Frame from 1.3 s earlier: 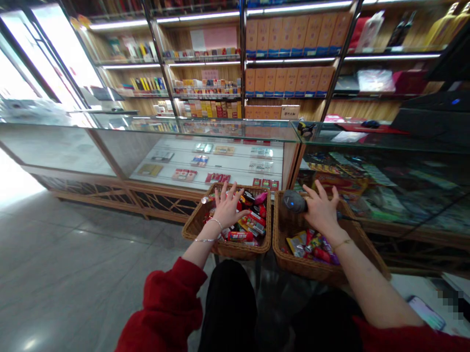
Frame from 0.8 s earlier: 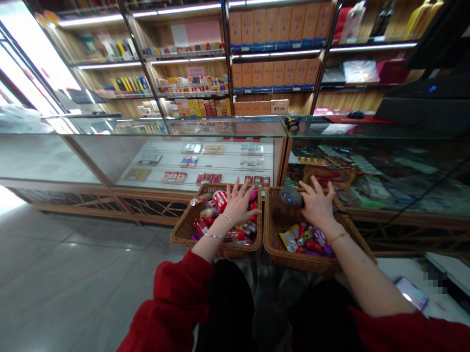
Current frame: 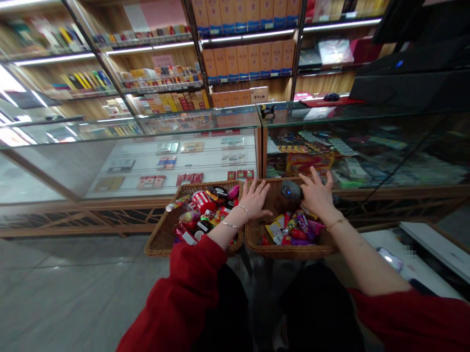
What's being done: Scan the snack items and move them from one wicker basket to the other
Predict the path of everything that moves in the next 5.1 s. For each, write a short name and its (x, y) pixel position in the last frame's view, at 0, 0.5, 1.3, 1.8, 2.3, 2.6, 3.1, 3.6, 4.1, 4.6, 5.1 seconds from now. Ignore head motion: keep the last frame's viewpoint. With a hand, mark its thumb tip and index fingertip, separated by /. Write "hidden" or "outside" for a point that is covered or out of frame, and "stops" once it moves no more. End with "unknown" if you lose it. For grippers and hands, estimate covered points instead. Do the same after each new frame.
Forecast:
dark gray barcode scanner: (293, 192) (294, 198) (296, 199) (296, 199) (296, 199) (295, 200) (290, 194) (280, 193) stops
red candy tube: (264, 241) (264, 241) (268, 228) (270, 221) (266, 214) (267, 201) (259, 186) (254, 183) stops
left hand: (272, 215)/(270, 185) (264, 226)/(271, 209) (270, 239)/(269, 243) (267, 230)/(271, 225) (263, 211)/(268, 213) (261, 200)/(266, 199) (256, 193)/(255, 185) (252, 190)/(250, 182) stops
right hand: (305, 197)/(299, 190) (306, 199)/(301, 196) (307, 201)/(302, 198) (308, 201)/(302, 197) (308, 200)/(302, 197) (307, 200)/(302, 197) (302, 197)/(295, 192) (291, 197)/(284, 193) stops

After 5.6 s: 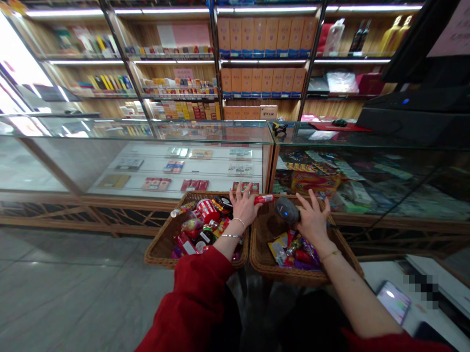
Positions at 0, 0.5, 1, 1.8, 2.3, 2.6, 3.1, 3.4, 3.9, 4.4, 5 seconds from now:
dark gray barcode scanner: (289, 211) (286, 207) (277, 207) (276, 209) (279, 209) (284, 210) (297, 213) (303, 213) (306, 216) (304, 219) (305, 220)
red candy tube: (264, 198) (257, 197) (238, 203) (233, 218) (231, 214) stops
yellow and red snack packet: (279, 248) (279, 248) (279, 248) (279, 248) (279, 248) (279, 248) (279, 248) (279, 248) (279, 248) (279, 248) (283, 238)
left hand: (261, 204)/(258, 198) (254, 202)/(251, 195) (232, 208)/(232, 202) (226, 213)/(223, 199) (234, 214)/(231, 197) (246, 214)/(243, 196) (273, 220)/(269, 196) (277, 225)/(276, 200) (279, 231)/(284, 207) (275, 241)/(282, 233) (282, 245)/(281, 247)
right hand: (299, 218)/(293, 211) (297, 215)/(290, 208) (289, 214)/(282, 207) (287, 216)/(281, 209) (291, 217)/(284, 209) (296, 217)/(288, 209) (309, 218)/(302, 211) (314, 219)/(309, 212) (318, 219)/(313, 217) stops

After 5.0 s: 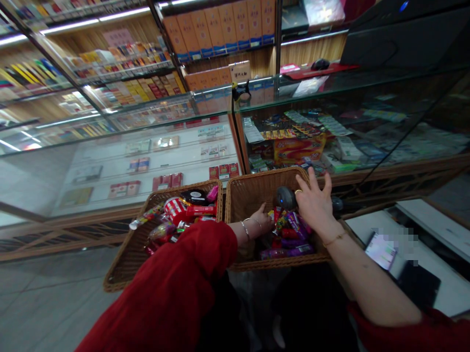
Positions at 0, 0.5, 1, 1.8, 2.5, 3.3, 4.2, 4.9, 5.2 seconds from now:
dark gray barcode scanner: (286, 198) (285, 196) (285, 193) (272, 195) (273, 198) (273, 197) (264, 191) (239, 193) (236, 196)
yellow and red snack packet: (270, 218) (268, 216) (258, 204) (244, 185) (246, 185) (246, 186) (232, 187) (190, 213) (180, 227)
left hand: (269, 226)/(269, 228) (267, 221)/(266, 222) (248, 212)/(252, 193) (238, 199)/(234, 179) (239, 200)/(236, 179) (239, 200)/(236, 180) (229, 202)/(221, 181) (188, 223)/(182, 202) (176, 239)/(171, 216)
right hand: (300, 196)/(296, 196) (300, 196)/(295, 195) (298, 197)/(294, 191) (284, 201)/(278, 195) (285, 202)/(278, 196) (285, 202)/(278, 195) (278, 199)/(269, 190) (254, 197)/(245, 189) (250, 199)/(242, 192)

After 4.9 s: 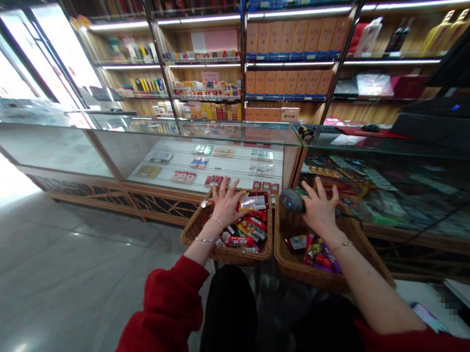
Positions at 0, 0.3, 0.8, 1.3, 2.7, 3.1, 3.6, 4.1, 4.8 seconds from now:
dark gray barcode scanner: (293, 201) (290, 203) (286, 208) (294, 208) (324, 216) (330, 221) (330, 221) (332, 220) (335, 216)
yellow and red snack packet: (252, 203) (242, 211) (238, 223) stops
left hand: (244, 212)/(246, 194) (233, 221)/(235, 201) (240, 220)/(235, 195) (258, 214)/(250, 188) (307, 233)/(300, 199) (312, 235)/(308, 204) (316, 251)/(308, 226) (306, 242)/(305, 235) (306, 219)/(307, 217)
right hand: (306, 208)/(299, 200) (303, 209)/(295, 202) (300, 214)/(292, 207) (308, 216)/(299, 208) (336, 223)/(331, 216) (344, 225)/(337, 222) (344, 224)/(339, 222) (345, 224)/(340, 221) (348, 224)/(343, 218)

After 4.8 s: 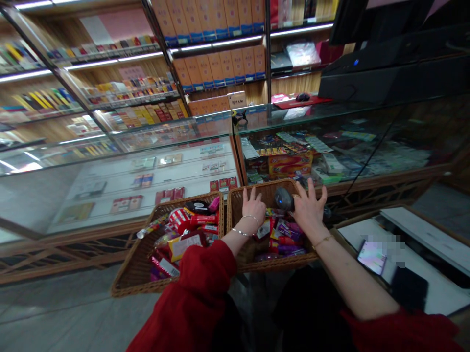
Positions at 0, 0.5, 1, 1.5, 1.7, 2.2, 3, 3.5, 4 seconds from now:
dark gray barcode scanner: (285, 199) (283, 196) (273, 199) (273, 203) (272, 203) (272, 204) (272, 205) (273, 202) (269, 200)
long multicolored candy stick pack: (269, 212) (251, 199) (245, 196) (244, 196) (243, 196) (244, 196) (245, 197) (244, 196) (237, 196)
left hand: (262, 210)/(264, 207) (239, 204)/(239, 198) (233, 203)/(232, 197) (232, 203)/(231, 197) (232, 203)/(231, 197) (232, 203)/(232, 197) (233, 204)/(233, 198) (232, 204)/(232, 197) (225, 204)/(226, 198)
right hand: (296, 204)/(292, 199) (294, 203)/(289, 195) (285, 204)/(279, 198) (284, 208)/(277, 202) (285, 208)/(277, 203) (284, 208)/(277, 203) (284, 208)/(277, 203) (284, 207)/(277, 201) (280, 205)/(274, 200)

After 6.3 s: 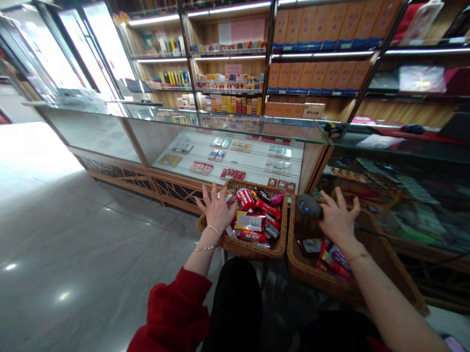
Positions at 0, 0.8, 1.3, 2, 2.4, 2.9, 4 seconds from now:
dark gray barcode scanner: (311, 207) (330, 210) (346, 221) (344, 225) (344, 225) (345, 224) (332, 215)
long multicolored candy stick pack: (231, 199) (220, 203) stops
small dark red packet with white label: (311, 246) (311, 246) (311, 246) (311, 246) (312, 238) (317, 232) (312, 200)
left hand: (235, 203)/(227, 189) (292, 210)/(288, 189) (321, 229)/(316, 203) (307, 249)/(308, 235) (309, 248)/(306, 238) (311, 238)/(312, 223) (304, 210)/(310, 192)
right hand: (322, 215)/(317, 209) (344, 221)/(337, 213) (365, 228)/(357, 222) (358, 228)/(353, 226) (360, 227)/(353, 226) (361, 226)/(354, 225) (346, 225)/(338, 215)

